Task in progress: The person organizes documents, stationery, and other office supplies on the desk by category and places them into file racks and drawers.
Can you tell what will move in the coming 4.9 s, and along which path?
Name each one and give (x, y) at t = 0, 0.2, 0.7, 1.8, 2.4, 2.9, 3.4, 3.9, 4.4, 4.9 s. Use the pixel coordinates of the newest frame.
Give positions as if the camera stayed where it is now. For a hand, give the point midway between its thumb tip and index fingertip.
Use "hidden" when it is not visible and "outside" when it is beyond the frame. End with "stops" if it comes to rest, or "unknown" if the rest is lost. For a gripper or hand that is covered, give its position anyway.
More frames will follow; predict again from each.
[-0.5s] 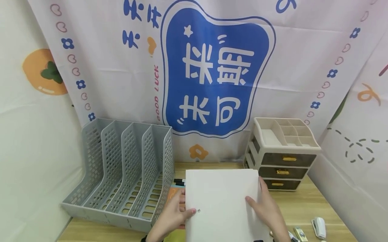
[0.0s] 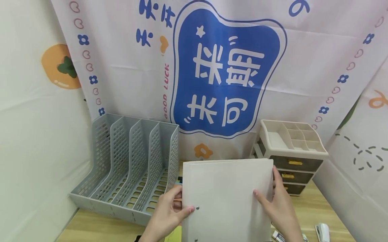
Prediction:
white folder: (227, 203) (225, 203) (213, 198) (180, 179) (157, 173) (139, 169) (113, 172) (97, 177) (90, 175) (106, 167)
left hand: (189, 198) (187, 201) (179, 205) (138, 192) (114, 185) (93, 185) (69, 198) (54, 214) (53, 214) (77, 193)
right hand: (260, 178) (265, 168) (241, 160) (216, 147) (194, 137) (172, 129) (144, 123) (123, 117) (112, 114) (123, 114)

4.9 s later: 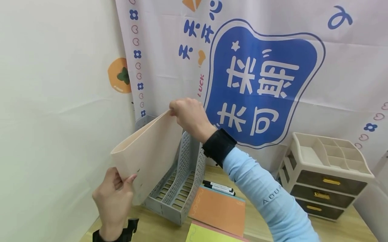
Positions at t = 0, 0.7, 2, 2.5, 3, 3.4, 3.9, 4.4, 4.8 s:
white folder: (149, 155) (157, 149) (156, 150) (159, 156) (159, 158) (160, 154) stops
left hand: (125, 172) (137, 160) (136, 158) (141, 162) (143, 166) (142, 165) (140, 167) (167, 177) (187, 198)
right hand: (165, 113) (172, 110) (170, 114) (174, 124) (176, 127) (189, 123) (235, 132) (252, 169) (251, 198)

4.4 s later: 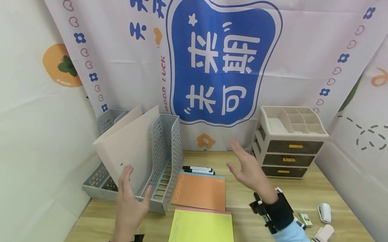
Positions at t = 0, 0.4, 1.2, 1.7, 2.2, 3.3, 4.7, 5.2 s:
yellow notebook with pink spine: (202, 227) (202, 227) (202, 227) (205, 226) (202, 227) (209, 219) (188, 202) (181, 185)
left hand: (136, 177) (162, 193) (179, 218) (180, 218) (180, 213) (180, 220) (177, 212) (169, 198)
right hand: (224, 152) (226, 180) (224, 224) (223, 222) (221, 219) (220, 193) (195, 173) (186, 158)

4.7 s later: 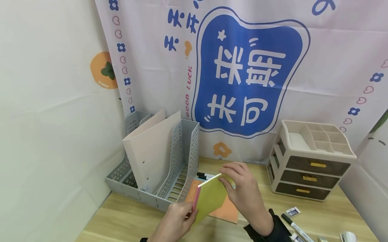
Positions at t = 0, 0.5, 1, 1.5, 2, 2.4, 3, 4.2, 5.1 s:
yellow notebook with pink spine: (210, 198) (205, 180) (193, 167) (184, 161) (177, 160) (175, 160) (180, 160) (186, 167) (180, 155)
left hand: (193, 212) (187, 198) (177, 186) (168, 180) (163, 178) (165, 176) (169, 173) (179, 175) (169, 173)
right hand: (214, 176) (207, 161) (194, 148) (184, 140) (175, 139) (171, 141) (168, 148) (181, 157) (189, 159)

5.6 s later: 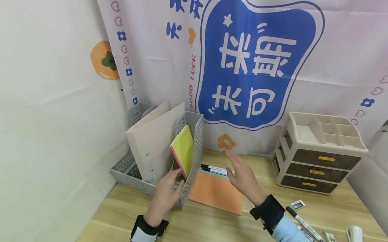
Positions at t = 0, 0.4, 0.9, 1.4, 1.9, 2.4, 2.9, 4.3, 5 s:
orange notebook with blue spine: (216, 192) (216, 192) (216, 192) (218, 189) (222, 191) (225, 187) (229, 183) (217, 171) (196, 154)
left hand: (178, 175) (196, 186) (208, 201) (209, 204) (207, 195) (205, 171) (206, 182) (201, 189) (183, 170)
right hand: (220, 159) (231, 167) (232, 185) (230, 184) (230, 180) (232, 174) (226, 170) (215, 155) (190, 138)

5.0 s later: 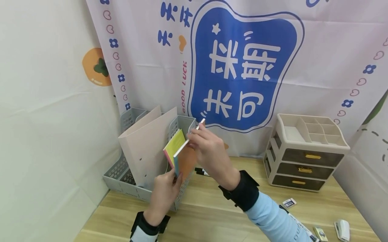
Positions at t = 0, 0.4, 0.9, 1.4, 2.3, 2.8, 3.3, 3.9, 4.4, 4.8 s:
orange notebook with blue spine: (188, 156) (171, 146) (171, 139) (180, 148) (180, 155) (177, 151) stops
left hand: (176, 172) (163, 161) (162, 156) (170, 160) (171, 173) (168, 176) (174, 174) (208, 188) (221, 187) (255, 161)
right hand: (183, 141) (164, 129) (160, 127) (167, 134) (165, 151) (167, 153) (199, 157) (226, 174) (238, 174) (282, 160)

